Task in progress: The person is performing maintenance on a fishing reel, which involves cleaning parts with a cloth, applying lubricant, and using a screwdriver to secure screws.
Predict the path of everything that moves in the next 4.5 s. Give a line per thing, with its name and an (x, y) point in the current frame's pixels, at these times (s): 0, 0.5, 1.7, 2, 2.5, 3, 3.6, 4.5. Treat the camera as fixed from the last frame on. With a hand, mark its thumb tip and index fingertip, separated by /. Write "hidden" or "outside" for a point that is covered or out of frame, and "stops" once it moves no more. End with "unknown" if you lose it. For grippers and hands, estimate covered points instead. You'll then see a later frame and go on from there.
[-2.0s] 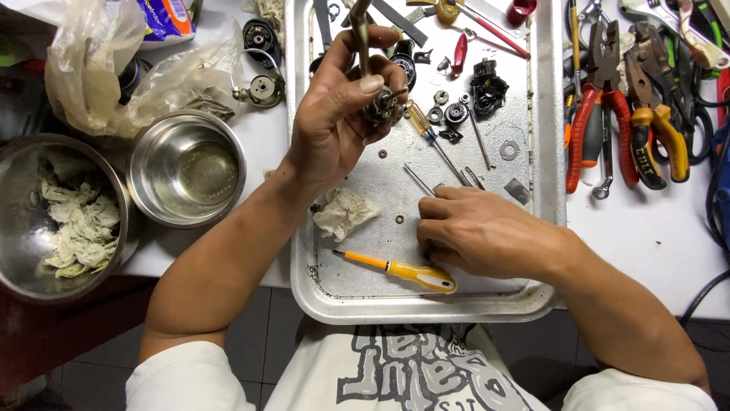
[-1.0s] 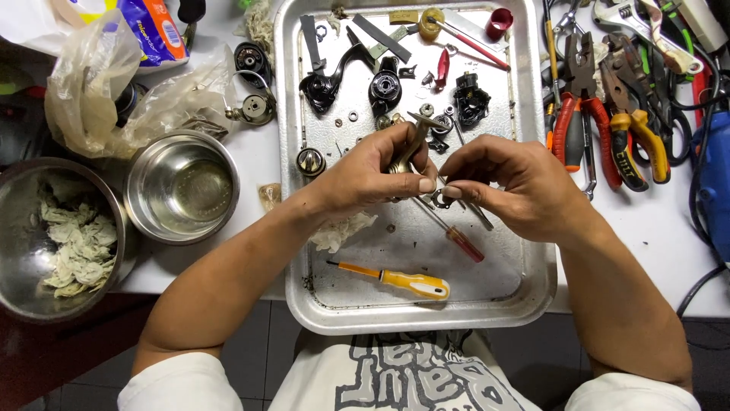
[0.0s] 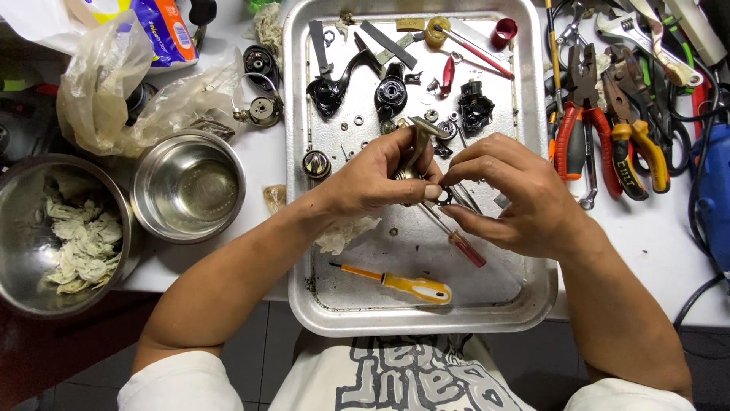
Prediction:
small black retainer ring: (443, 196) (456, 215) (424, 202) (425, 201) (431, 191) (432, 185) (430, 199) (430, 204)
left hand: (436, 195)/(424, 167) (416, 171)/(424, 163) (415, 193)/(439, 164) (418, 197)/(439, 166) (419, 196)/(442, 153) (421, 191)/(439, 144) (419, 202)/(442, 152) (421, 204)/(453, 146)
right hand: (442, 212)/(448, 181) (454, 224)/(465, 197) (429, 210)/(431, 180) (432, 208)/(432, 178) (438, 203)/(437, 170) (437, 199)/(440, 161) (438, 209)/(438, 175) (437, 208)/(435, 187)

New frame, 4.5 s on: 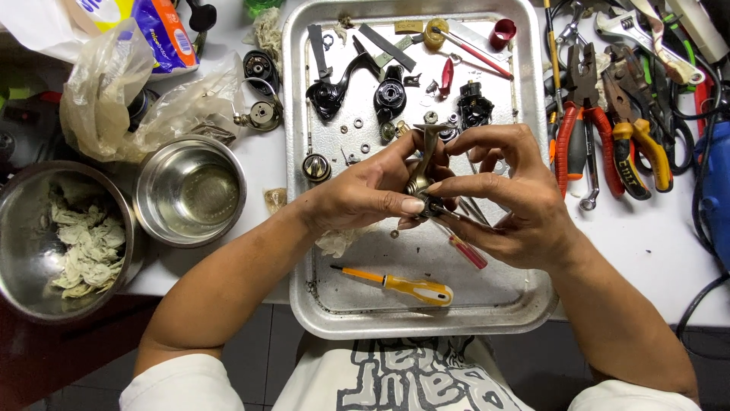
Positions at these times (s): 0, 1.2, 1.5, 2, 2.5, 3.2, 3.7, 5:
metal fishing reel body: (421, 177) (418, 180) (417, 178) (421, 180) (422, 180) (419, 160) (418, 158) (415, 152)
small black retainer ring: (428, 207) (426, 204) (422, 203) (427, 204) (429, 200) (433, 179) (432, 176) (431, 170)
left hand: (419, 207)/(451, 149) (411, 208)/(440, 154) (409, 205)/(439, 149) (415, 210)/(443, 156) (419, 207)/(445, 154) (426, 181)/(439, 136) (427, 179)/(434, 138) (425, 184)/(431, 127)
right hand: (435, 210)/(433, 189) (446, 221)/(463, 174) (448, 212)/(466, 170) (449, 217)/(471, 158) (438, 213)/(463, 157) (444, 186)/(455, 135) (444, 185)/(449, 139) (452, 176)/(456, 130)

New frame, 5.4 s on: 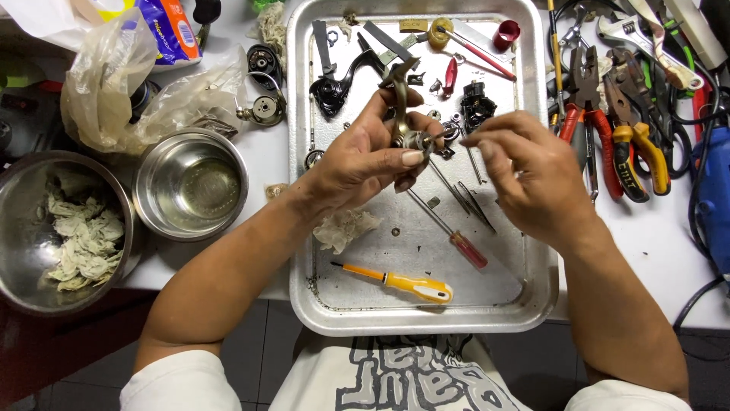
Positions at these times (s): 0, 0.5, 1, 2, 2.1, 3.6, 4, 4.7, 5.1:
yellow-handled screwdriver: (401, 282) (399, 281) (545, 183) (543, 166) (543, 165) (530, 149) (530, 138) stops
left hand: (413, 159)/(416, 98) (411, 154)/(410, 95) (414, 151)/(410, 95) (421, 166)/(422, 110) (423, 167)/(423, 112) (419, 152)/(410, 96) (420, 153)/(410, 100) (422, 150)/(410, 95) (421, 144)/(412, 100)
right hand: (482, 147)/(469, 144) (410, 304)/(425, 280) (567, 206)/(562, 175) (555, 183)/(566, 147) (555, 182)/(563, 146) (621, 139)/(577, 152) (625, 135)/(573, 125) (615, 131)/(595, 153) (607, 138)/(592, 135)

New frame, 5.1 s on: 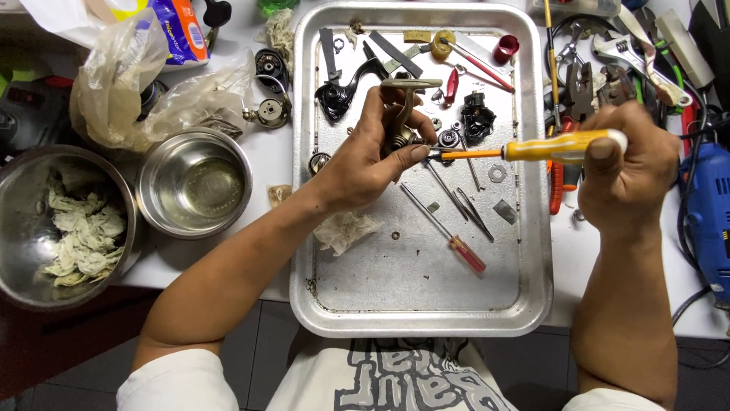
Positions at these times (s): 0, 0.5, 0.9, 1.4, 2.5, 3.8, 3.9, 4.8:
metal fishing reel body: (403, 126) (402, 124) (398, 119) (396, 117) (395, 116) (423, 173) (425, 177) (427, 184)
yellow-handled screwdriver: (527, 150) (526, 154) (522, 148) (517, 139) (513, 144) (490, 203) stops
left hand: (426, 149)/(418, 107) (425, 146)/(416, 105) (419, 141)/(411, 101) (420, 139)/(409, 102) (418, 139)/(408, 101) (419, 187)/(445, 153) (424, 189)/(447, 160) (418, 208)/(447, 184)
right hand: (603, 149)/(588, 147) (611, 142)/(581, 165) (606, 141)/(563, 148) (581, 136)/(588, 114) (573, 142)/(582, 126) (453, 212)/(469, 214) (449, 212)/(468, 213) (442, 215)/(467, 209)

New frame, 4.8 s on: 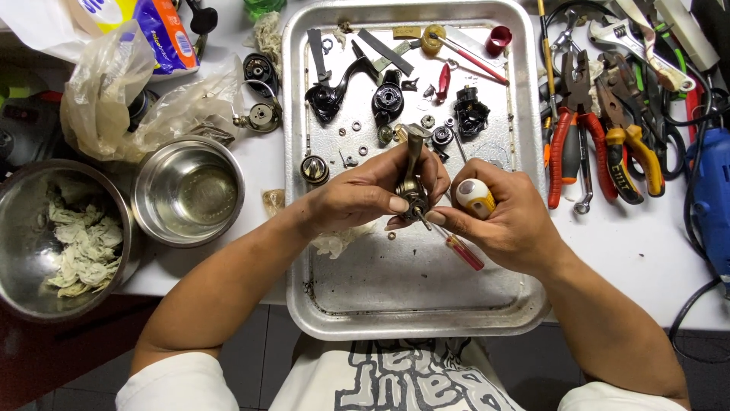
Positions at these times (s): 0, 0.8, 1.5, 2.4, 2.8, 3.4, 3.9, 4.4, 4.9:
metal fishing reel body: (412, 185) (410, 192) (405, 185) (391, 143) (389, 142) (395, 150) (401, 158) (422, 188) (421, 193)
yellow-handled screwdriver: (476, 199) (478, 202) (496, 189) (556, 161) (462, 236) (455, 240) (473, 222) (494, 206) (491, 208)
left hand: (403, 209)/(432, 183) (411, 210)/(434, 199) (405, 198)/(424, 188) (394, 155)/(408, 132) (393, 162)/(409, 131) (396, 175)/(419, 140) (404, 191)/(425, 148) (429, 223)/(447, 191) (427, 231)/(449, 191)
right hand: (432, 215)/(457, 208) (429, 218)/(448, 209) (453, 194)/(468, 196) (519, 158)/(521, 158) (438, 259)/(418, 239) (428, 264)/(414, 246) (446, 233)/(444, 214) (446, 215)/(453, 200) (444, 224)/(452, 212)

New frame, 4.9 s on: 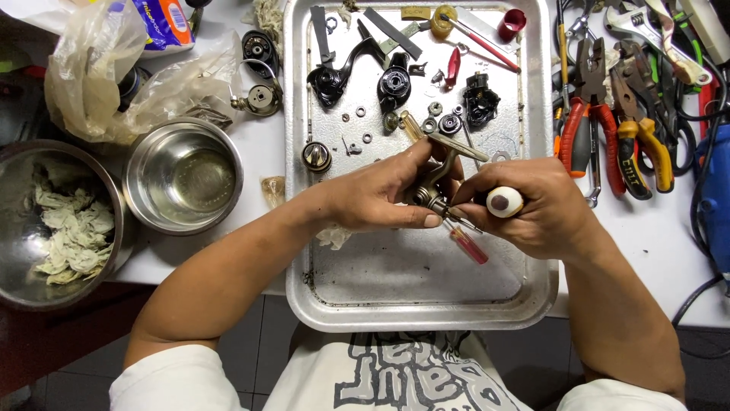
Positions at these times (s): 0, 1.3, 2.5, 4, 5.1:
metal fishing reel body: (431, 185) (419, 157) (409, 137) (398, 123) (383, 117)
yellow-handled screwdriver: (504, 202) (588, 158) (558, 147) (538, 136) (516, 126)
left hand: (437, 225)/(461, 183) (433, 197)/(444, 173) (429, 173)/(439, 151) (423, 151)/(424, 141) (420, 144)/(414, 128)
right hand: (454, 217)/(462, 205) (674, 131)/(626, 121) (630, 127)/(623, 124) (614, 136)/(601, 122) (567, 134)/(566, 109)

